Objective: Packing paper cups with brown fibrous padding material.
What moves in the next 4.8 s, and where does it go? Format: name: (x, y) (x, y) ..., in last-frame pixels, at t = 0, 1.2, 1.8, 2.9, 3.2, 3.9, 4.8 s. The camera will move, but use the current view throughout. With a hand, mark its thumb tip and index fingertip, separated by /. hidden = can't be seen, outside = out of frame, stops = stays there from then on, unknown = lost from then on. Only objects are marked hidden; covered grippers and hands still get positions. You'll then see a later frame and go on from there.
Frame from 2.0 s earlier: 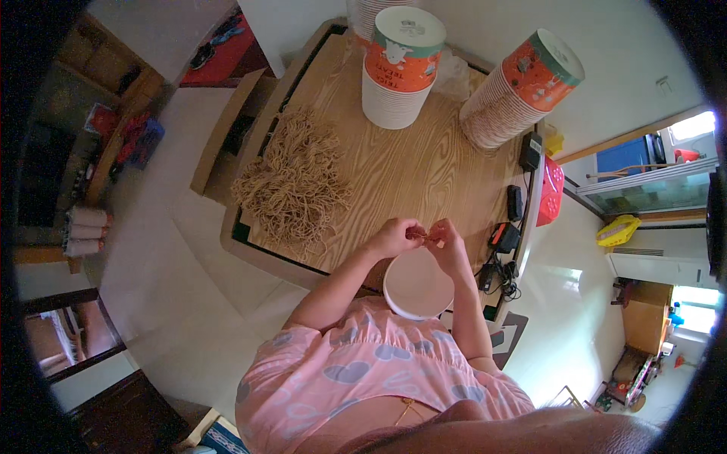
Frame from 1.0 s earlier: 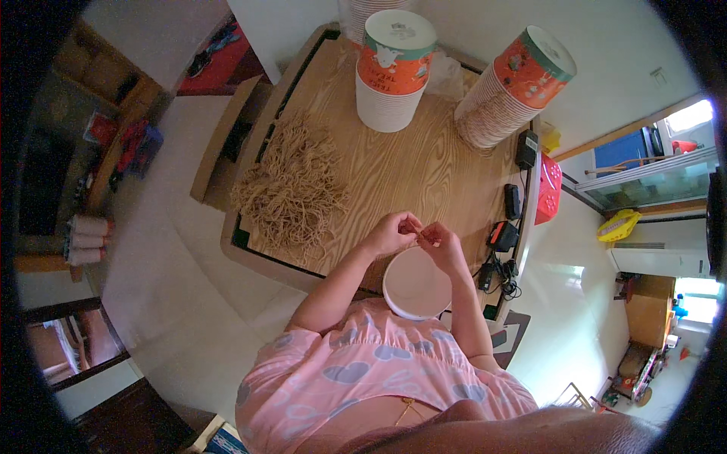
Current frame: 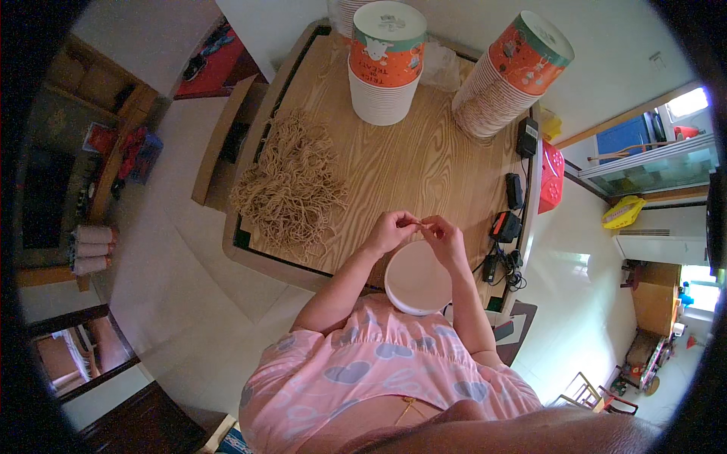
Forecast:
piece of brown twine: (418, 224) (418, 220) (424, 221) (411, 213) (416, 233) (412, 239) (415, 245)
left hand: (417, 227)/(417, 225) (417, 216)/(416, 217) (418, 207)/(418, 208) (402, 201)/(398, 201) (411, 232)/(416, 222) (408, 239)/(407, 239) (411, 246)/(409, 242)
right hand: (424, 230)/(426, 229) (424, 226)/(426, 226) (426, 216)/(425, 223) (423, 230)/(423, 234) (423, 237)/(420, 241) (423, 250)/(427, 245) (427, 258)/(428, 251)

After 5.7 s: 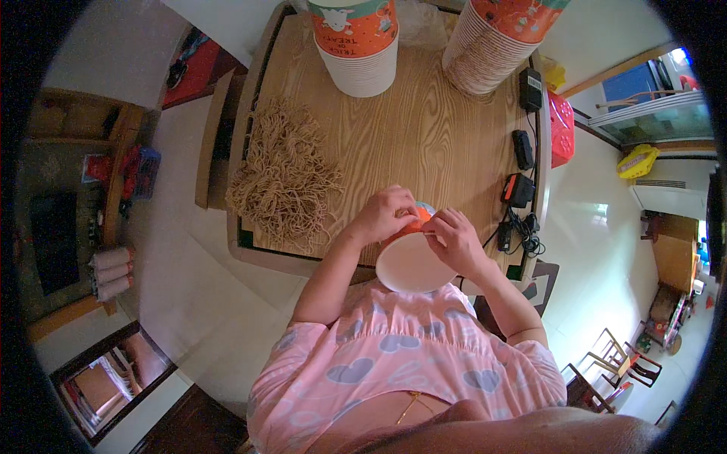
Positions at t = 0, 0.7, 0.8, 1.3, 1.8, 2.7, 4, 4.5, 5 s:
orange paper bucket with white interior: (416, 252) (403, 236) (389, 251) (359, 268) (368, 241) (404, 227) (404, 227) (404, 226) (393, 236)
piece of brown twine: (420, 225) hidden hidden hidden hidden (438, 233) (425, 223) (410, 230) (404, 207)
left hand: (414, 219)/(412, 213) (365, 226)/(362, 218) (356, 230)/(357, 221) (336, 237)/(341, 230) (347, 208)/(349, 200) (408, 260)/(410, 258) (420, 229)/(419, 227) (410, 226)/(409, 224) (404, 206)/(401, 205)
right hand: (431, 238)/(430, 227) (450, 233)/(447, 233) (458, 217)/(457, 216) (389, 222)/(383, 210) (474, 187)/(476, 192) (480, 204)/(488, 186) (436, 227)/(437, 221) (416, 186)/(410, 174) (429, 220)/(421, 202)

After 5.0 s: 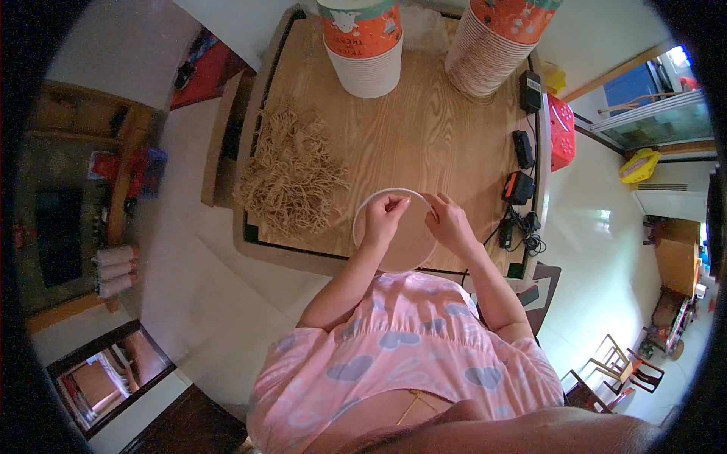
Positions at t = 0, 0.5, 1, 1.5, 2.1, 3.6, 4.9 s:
orange paper bucket with white interior: (396, 229) (400, 232) (401, 231) (396, 229) (395, 232) (379, 224) (418, 243)
piece of brown twine: (408, 201) (412, 203) (413, 203) (413, 197) (409, 198) (407, 196) (425, 193)
left hand: (408, 199)/(405, 199) (412, 202)/(409, 202) (413, 202)/(412, 201) (409, 197)/(409, 197) (401, 198)/(402, 200) (400, 198)/(402, 199) (422, 195)/(421, 193)
right hand: (433, 214)/(424, 196) (435, 216)/(427, 195) (437, 219)/(428, 198) (428, 186)/(416, 184) (418, 204)/(409, 187) (411, 193)/(404, 195) (426, 188)/(429, 187)

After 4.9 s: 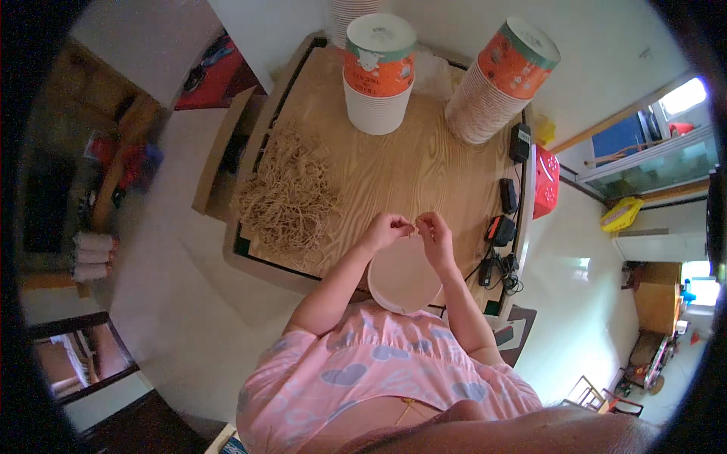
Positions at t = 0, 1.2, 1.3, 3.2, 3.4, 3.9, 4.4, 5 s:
right hand: (417, 223)/(419, 222) (413, 235)/(415, 232) (413, 235)/(415, 232) (410, 233)/(412, 230) (410, 236)/(412, 232) (406, 239)/(409, 234) (415, 233)/(416, 230) (419, 235)/(422, 232)

